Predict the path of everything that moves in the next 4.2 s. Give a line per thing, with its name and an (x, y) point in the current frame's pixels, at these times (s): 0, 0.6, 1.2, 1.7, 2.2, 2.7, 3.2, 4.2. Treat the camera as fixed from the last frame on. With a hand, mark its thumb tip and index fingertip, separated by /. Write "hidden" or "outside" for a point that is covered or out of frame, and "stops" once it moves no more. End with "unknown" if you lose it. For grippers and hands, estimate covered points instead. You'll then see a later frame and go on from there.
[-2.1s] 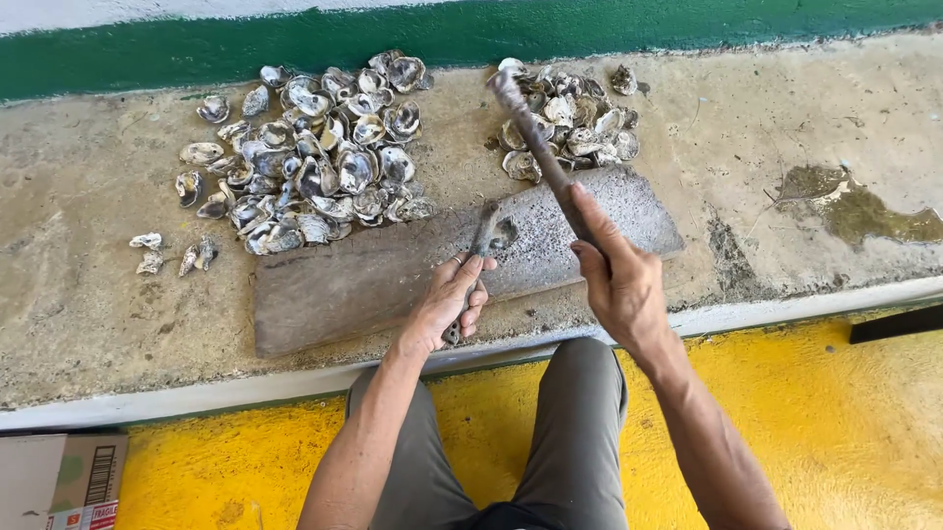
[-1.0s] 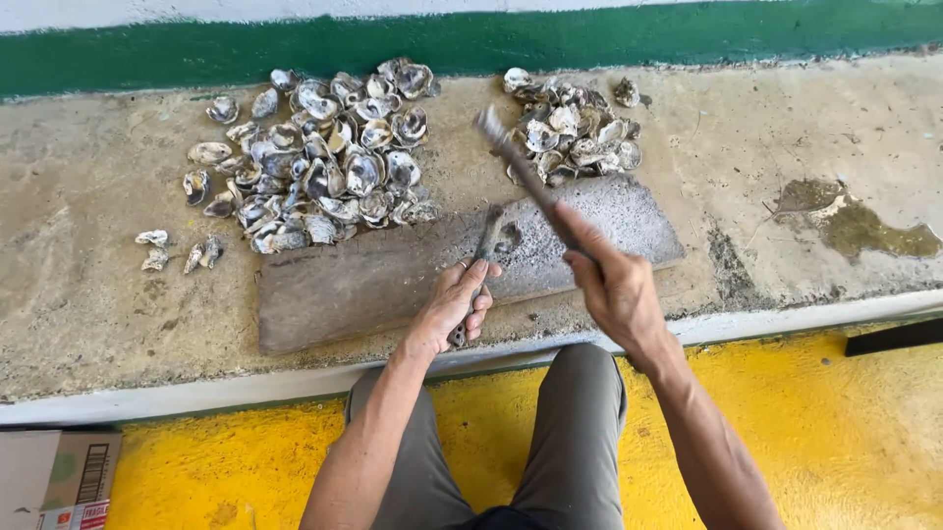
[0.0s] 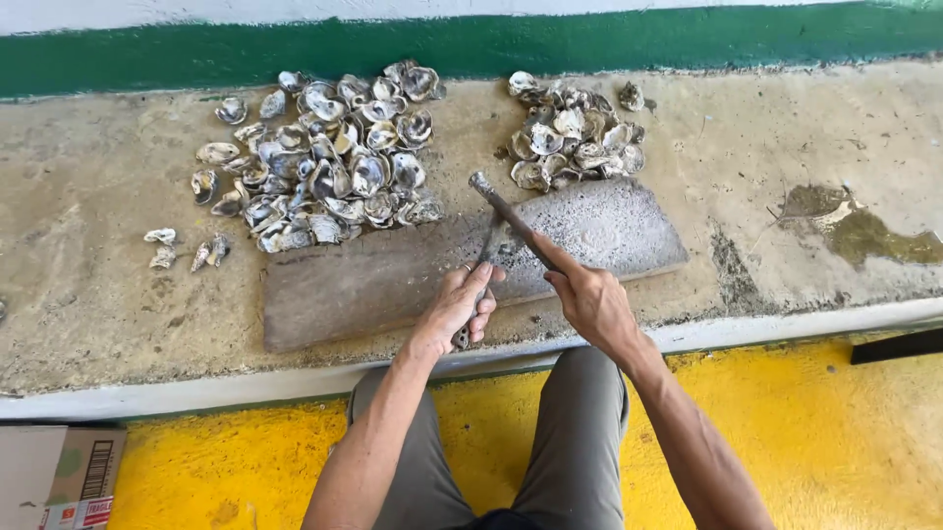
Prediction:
long rusty steel rebar rod: (522, 230) (531, 229) (533, 229) (526, 229) (526, 270) (559, 213) (512, 207) (541, 193)
short gray metal punch tool: (480, 275) (480, 284) (478, 277) (478, 280) (472, 297) (479, 294) (484, 297) (484, 240)
small dark oyster shell: (510, 241) (510, 241) (510, 241) (510, 241) (510, 241) (510, 241) (523, 249) (540, 237)
left hand: (484, 265)/(501, 278) (483, 268)/(499, 282) (481, 269)/(498, 284) (485, 269)/(499, 284) (480, 282)/(490, 298) (483, 292)/(492, 305) (492, 305)/(492, 313) (512, 249)/(502, 244)
right hand: (549, 276)/(540, 230) (563, 267)/(559, 225) (559, 276)/(555, 235) (553, 271)/(546, 229) (547, 303)/(544, 267) (550, 263)/(574, 248) (526, 249)/(538, 228) (533, 249)/(552, 231)

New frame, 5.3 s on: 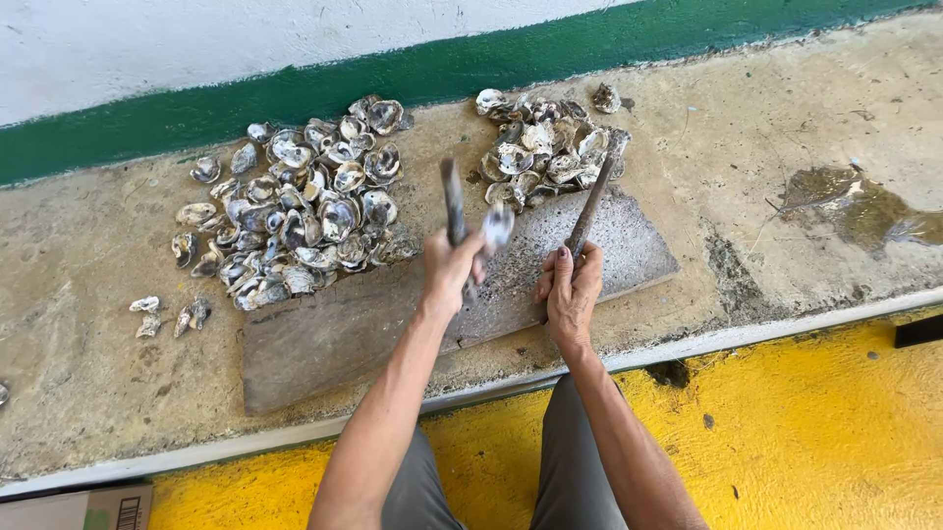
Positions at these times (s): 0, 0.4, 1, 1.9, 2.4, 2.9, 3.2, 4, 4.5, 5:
long rusty steel rebar rod: (585, 218) (562, 210) (538, 221) (532, 221) (537, 219) (536, 225) (534, 224) (535, 226) (521, 241) (491, 293)
short gray metal punch tool: (458, 230) (467, 234) (306, 216) (368, 215) (433, 238) (412, 260) (420, 326) (437, 314) (442, 324) (446, 325)
gray and white oyster shell: (339, 218) (339, 218) (339, 218) (418, 248) (473, 269) (458, 284) stops
left hand: (481, 234)/(480, 238) (490, 242)/(485, 237) (320, 230)/(306, 234) (361, 214)/(359, 217) (461, 250)/(460, 254) (434, 263)/(421, 267) (413, 332)/(429, 312) (435, 308)/(447, 291) (447, 309)/(457, 306) (443, 308)/(455, 319)
right hand: (564, 249)/(566, 255) (540, 256)/(556, 249) (528, 260)/(541, 250) (525, 263)/(536, 255) (531, 260)/(541, 252) (532, 258)/(543, 252) (530, 259)/(542, 251) (529, 259)/(541, 249) (530, 274)/(540, 257) (519, 362)/(513, 339)

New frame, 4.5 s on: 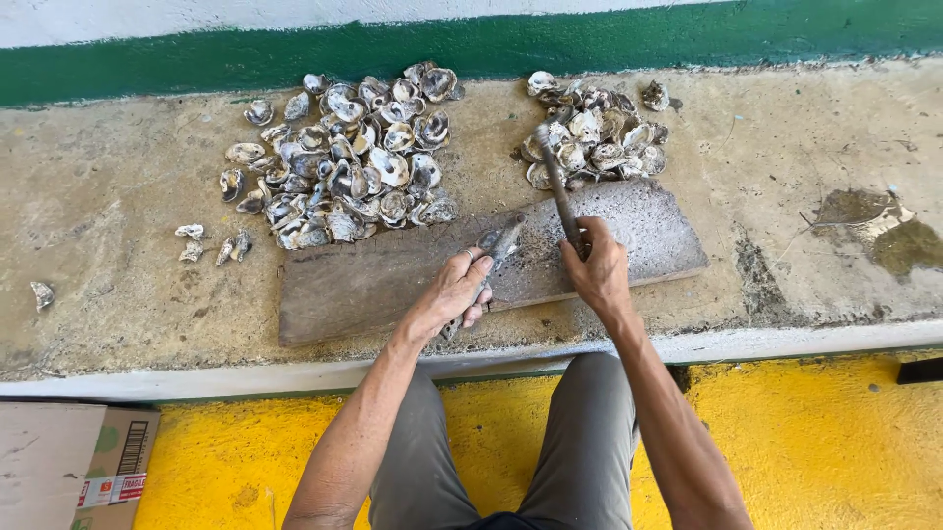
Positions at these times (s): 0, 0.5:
long rusty steel rebar rod: (564, 209) (534, 249)
right hand: (568, 241)/(580, 227) (552, 318)/(549, 295)

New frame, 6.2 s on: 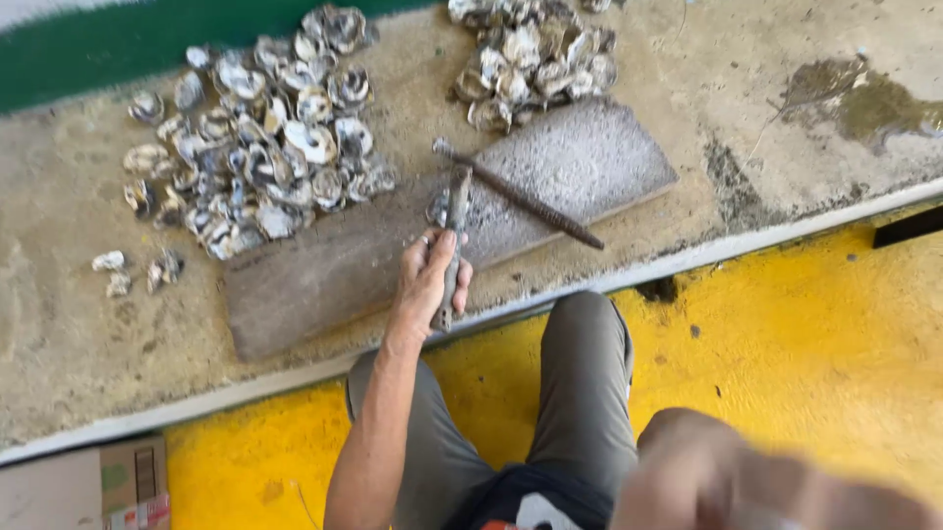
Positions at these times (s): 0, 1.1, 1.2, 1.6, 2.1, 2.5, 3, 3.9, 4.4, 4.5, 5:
long rusty steel rebar rod: (522, 197) (526, 206) (527, 194) (506, 191) (508, 194) (491, 202) (505, 197) (526, 133) (508, 123) (507, 133) (502, 184)
short gray metal punch tool: (451, 247) (439, 228) (440, 226) (439, 215) (442, 215) (439, 213) (440, 223) (440, 212) stops
left hand: (449, 231)/(462, 241) (448, 229)/(446, 237) (450, 227)/(447, 233) (449, 221)/(441, 227) (450, 219)/(442, 225) (449, 220)/(442, 228) (448, 218)/(439, 224) (450, 218)/(441, 232) stops

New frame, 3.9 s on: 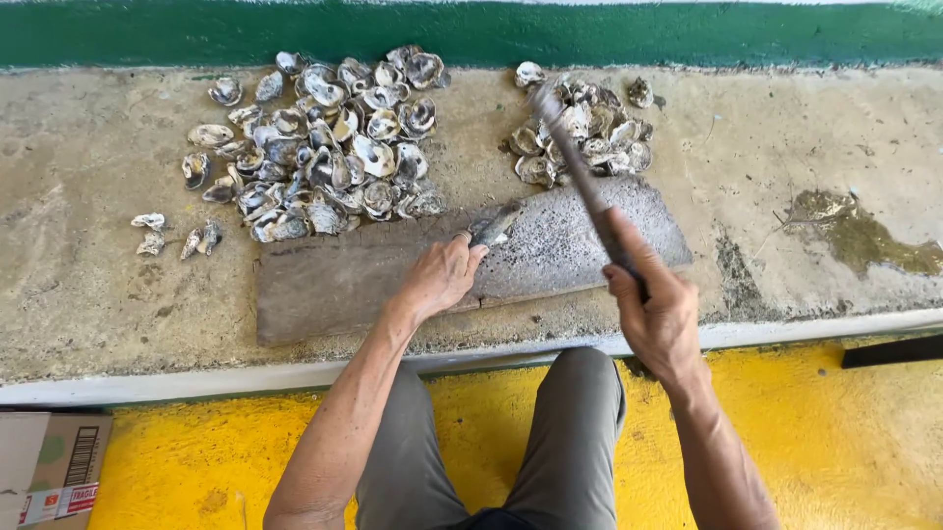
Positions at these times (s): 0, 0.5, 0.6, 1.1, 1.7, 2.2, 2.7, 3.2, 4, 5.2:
long rusty steel rebar rod: (585, 188) (576, 176) (571, 184) (553, 227) (556, 194) (549, 235) (545, 210) (546, 221) (540, 217) (532, 220)
right hand: (604, 272)/(611, 225) (599, 265)/(603, 216) (591, 265)/(596, 219) (588, 278)/(586, 230) (593, 268)/(595, 217) (576, 282)/(571, 237) (584, 267)/(583, 225) (579, 270)/(576, 226) (576, 269)/(570, 227) (574, 274)/(571, 233)

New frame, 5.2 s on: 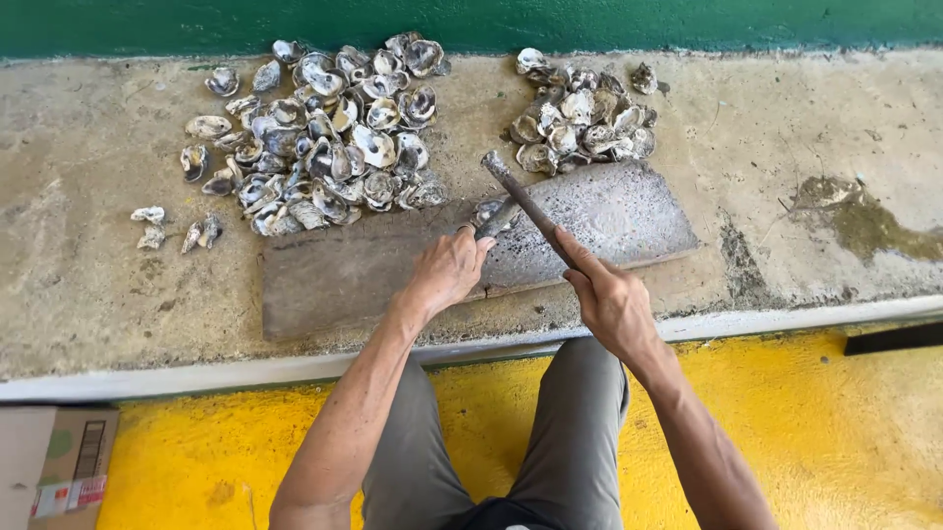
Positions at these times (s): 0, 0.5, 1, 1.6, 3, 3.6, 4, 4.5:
long rusty steel rebar rod: (535, 213) (545, 222) (589, 172) (546, 209) (556, 234) (588, 167) (548, 198) (543, 215)
short gray metal punch tool: (476, 238) (473, 247) (474, 229) (475, 238) (474, 258) stops
right hand: (576, 268)/(574, 227) (574, 273)/(569, 231) (600, 254)/(607, 208) (581, 259)/(580, 219) (580, 277)/(582, 245) (604, 259)/(615, 212) (582, 267)/(583, 218) (567, 271)/(567, 227)

